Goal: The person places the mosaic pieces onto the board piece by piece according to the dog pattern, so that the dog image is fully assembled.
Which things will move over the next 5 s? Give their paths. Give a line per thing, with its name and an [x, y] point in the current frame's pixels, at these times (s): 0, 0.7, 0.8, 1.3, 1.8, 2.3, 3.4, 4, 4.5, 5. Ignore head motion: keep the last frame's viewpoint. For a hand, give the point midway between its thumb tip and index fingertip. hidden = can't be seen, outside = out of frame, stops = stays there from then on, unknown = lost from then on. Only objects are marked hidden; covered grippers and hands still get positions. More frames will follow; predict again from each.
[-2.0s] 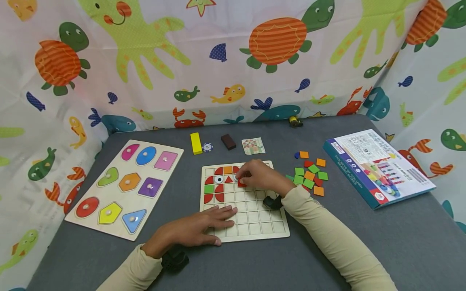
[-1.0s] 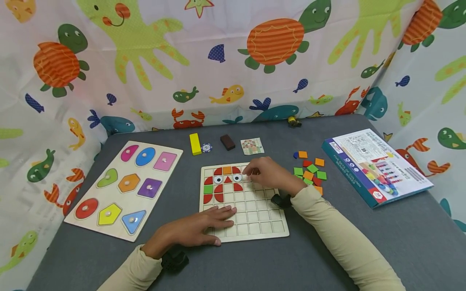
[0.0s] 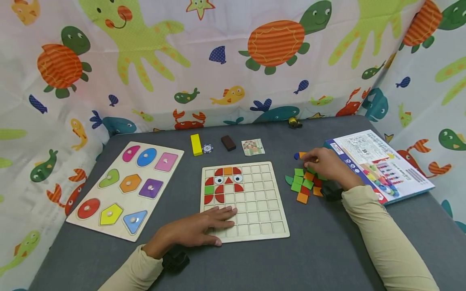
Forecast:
red quarter-circle tile: hidden [304, 164] [304, 164] [290, 167] [264, 177] [244, 189] [238, 197] stops
right hand: [304, 162] [304, 164] [304, 164] [290, 163] [265, 174] [246, 187] [237, 194] [260, 174] [291, 154] [301, 152]

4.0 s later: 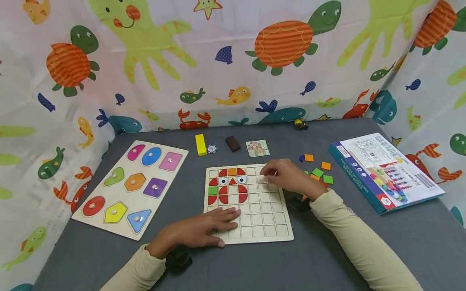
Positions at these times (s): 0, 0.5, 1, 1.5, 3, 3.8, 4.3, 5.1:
orange square tile: [309, 158] [309, 158] [307, 157] [306, 158] [264, 172] [238, 192] [233, 197] [234, 199]
right hand: [265, 176] [297, 156] [307, 154] [306, 156] [265, 169] [237, 188] [232, 194] [235, 192]

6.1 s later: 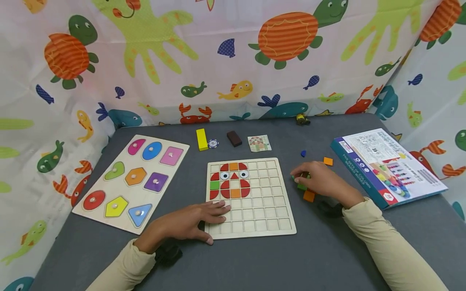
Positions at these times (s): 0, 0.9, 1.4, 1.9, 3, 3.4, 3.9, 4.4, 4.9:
green square tile: [301, 186] [299, 185] [290, 184] [262, 191] [235, 204] stops
right hand: [294, 178] [296, 184] [289, 180] [261, 187] [234, 199] [238, 200] [261, 184] [293, 176] [308, 176]

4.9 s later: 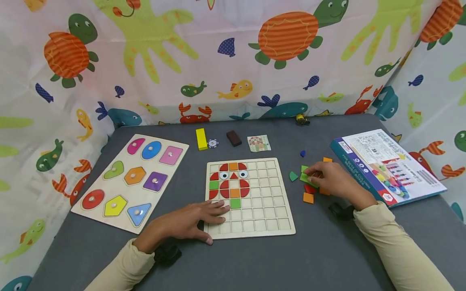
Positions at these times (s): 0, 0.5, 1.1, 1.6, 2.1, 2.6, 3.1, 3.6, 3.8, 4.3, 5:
green square tile: [305, 178] [304, 178] [300, 178] [279, 178] [247, 200] [235, 210] [235, 215] stops
right hand: [307, 177] [303, 177] [300, 177] [280, 178] [248, 196] [236, 207] [234, 210] [238, 211] [242, 209] [274, 179] [302, 164]

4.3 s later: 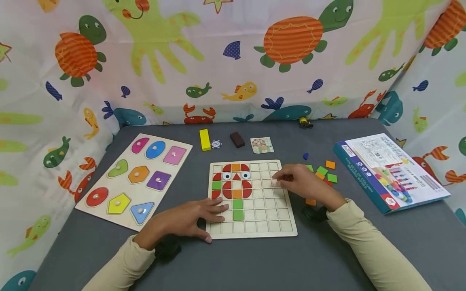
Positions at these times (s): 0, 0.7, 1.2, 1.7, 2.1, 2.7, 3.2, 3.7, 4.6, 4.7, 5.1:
green square tile: [309, 167] [308, 168] [304, 173] [293, 175] [278, 186] [256, 203] [240, 224] stops
right hand: [276, 181] [305, 167] [304, 170] [293, 171] [277, 182] [256, 199] [239, 218] [239, 222] [283, 193] [288, 191] [304, 190]

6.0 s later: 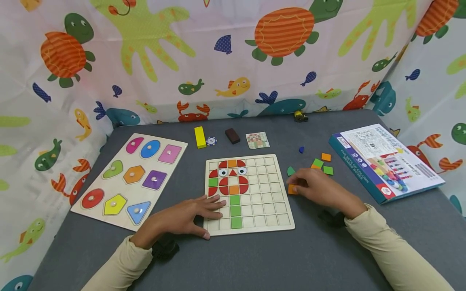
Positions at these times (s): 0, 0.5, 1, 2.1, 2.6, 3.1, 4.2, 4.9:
orange square tile: [293, 189] [266, 194] [246, 199] stops
orange square tile: [324, 185] [324, 185] [324, 185] [324, 185] [324, 185] [324, 185] [318, 190] [286, 190]
right hand: [291, 187] [264, 191] [246, 195] [272, 184] [303, 182] [322, 181] [316, 187] [286, 187]

